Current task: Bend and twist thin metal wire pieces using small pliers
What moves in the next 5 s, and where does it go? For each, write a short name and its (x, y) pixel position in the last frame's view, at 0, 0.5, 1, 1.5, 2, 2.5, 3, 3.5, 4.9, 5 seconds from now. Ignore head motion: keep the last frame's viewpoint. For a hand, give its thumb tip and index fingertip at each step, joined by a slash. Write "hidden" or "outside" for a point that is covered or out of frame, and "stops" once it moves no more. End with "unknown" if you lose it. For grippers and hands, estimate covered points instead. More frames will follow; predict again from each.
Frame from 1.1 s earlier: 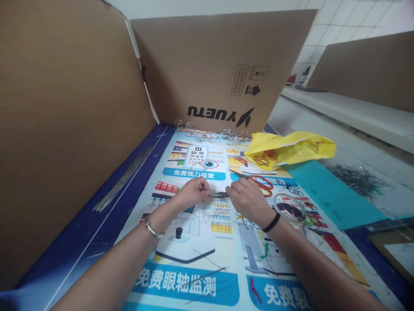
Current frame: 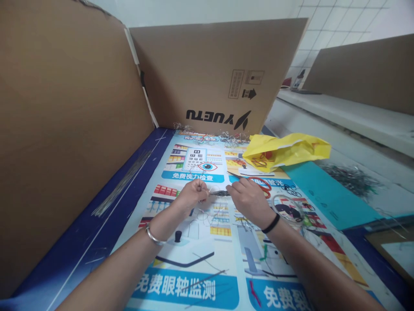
small yellow-handled pliers: (224, 193) (231, 186) (229, 191) (230, 191) (227, 196) (225, 197) (226, 193) (226, 192) (223, 193) (223, 193)
left hand: (211, 194)/(206, 191) (209, 190)/(202, 189) (214, 192)/(207, 191) (218, 197)/(212, 196) (215, 203)/(213, 199) unknown
right hand: (233, 191)/(230, 193) (232, 189)/(230, 186) (226, 196)/(224, 194) (229, 195)/(227, 193) (228, 199)/(225, 199) (225, 201)/(220, 197) (235, 191)/(234, 194) (236, 190)/(234, 194) (233, 194)/(231, 195) (233, 194)/(231, 194)

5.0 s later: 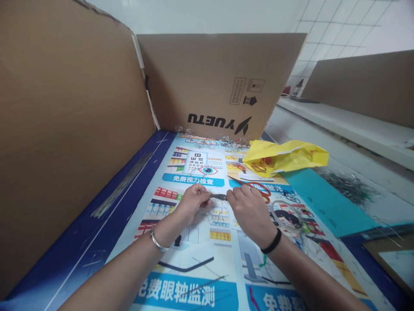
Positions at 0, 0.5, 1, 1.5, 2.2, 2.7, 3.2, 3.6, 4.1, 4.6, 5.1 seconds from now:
small yellow-handled pliers: (223, 197) (223, 197) (224, 195) (226, 196) (232, 190) (225, 198) (226, 199) (238, 187) (227, 197) (231, 197) (236, 200)
left hand: (214, 193)/(206, 194) (212, 193)/(205, 194) (212, 192)/(205, 191) (214, 194)/(208, 194) (212, 193)/(205, 192) (211, 189)/(203, 191) (209, 190)/(203, 191) (205, 187)/(198, 188) (207, 189)/(200, 189) (207, 191)/(205, 191) (209, 193)/(211, 193)
right hand: (233, 198)/(231, 199) (232, 198)/(232, 199) (232, 195)/(231, 195) (229, 197)/(226, 195) (232, 193)/(231, 191) (234, 201)/(233, 204) (234, 200)/(234, 203) (242, 190)/(241, 190) (236, 198)/(235, 200) (241, 197)/(240, 200) (251, 202)/(247, 205)

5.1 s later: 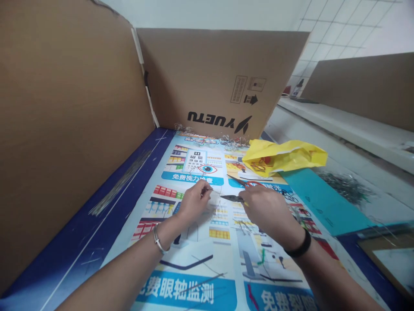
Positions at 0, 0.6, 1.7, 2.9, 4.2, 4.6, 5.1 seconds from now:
small yellow-handled pliers: (235, 199) (240, 196) (234, 197) (229, 197) stops
right hand: (250, 201)/(246, 204) (245, 200)/(242, 200) (237, 200)/(236, 199) (238, 200)/(236, 202) (233, 195)/(229, 193) (234, 198)/(231, 200) (234, 197)/(233, 199)

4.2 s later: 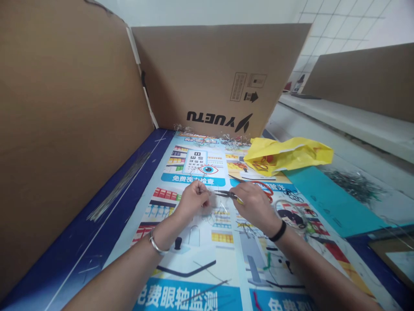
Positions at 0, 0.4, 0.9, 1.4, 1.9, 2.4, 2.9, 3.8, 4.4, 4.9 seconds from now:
right hand: (235, 196)/(231, 194) (236, 199)/(233, 202) (236, 198)/(236, 201) (236, 198)/(234, 201) (237, 198)/(234, 199) (237, 198)/(234, 200) (237, 200)/(234, 201) (236, 201)/(234, 202) stops

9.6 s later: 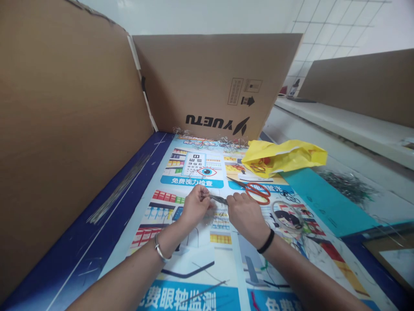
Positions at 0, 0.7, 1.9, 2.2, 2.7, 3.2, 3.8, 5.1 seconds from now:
small yellow-handled pliers: (223, 200) (222, 202) (231, 197) (230, 194) (230, 200) (230, 201) (230, 201) (225, 205)
thin bent metal wire piece: (211, 197) (211, 198) (214, 198) (214, 198) (211, 200) (211, 199) (213, 199) (215, 204)
left hand: (209, 200)/(208, 195) (209, 200)/(208, 196) (214, 204)/(210, 200) (211, 203)/(209, 201) (203, 199)/(206, 197) (203, 197)/(204, 195) (205, 198)/(208, 197) (211, 198)/(213, 204)
right hand: (233, 203)/(230, 206) (233, 206)/(231, 208) (236, 200)/(236, 201) (240, 194)/(238, 197) (237, 202)/(238, 205) (243, 205)/(239, 207) (238, 204)/(239, 206) (239, 207)/(235, 210)

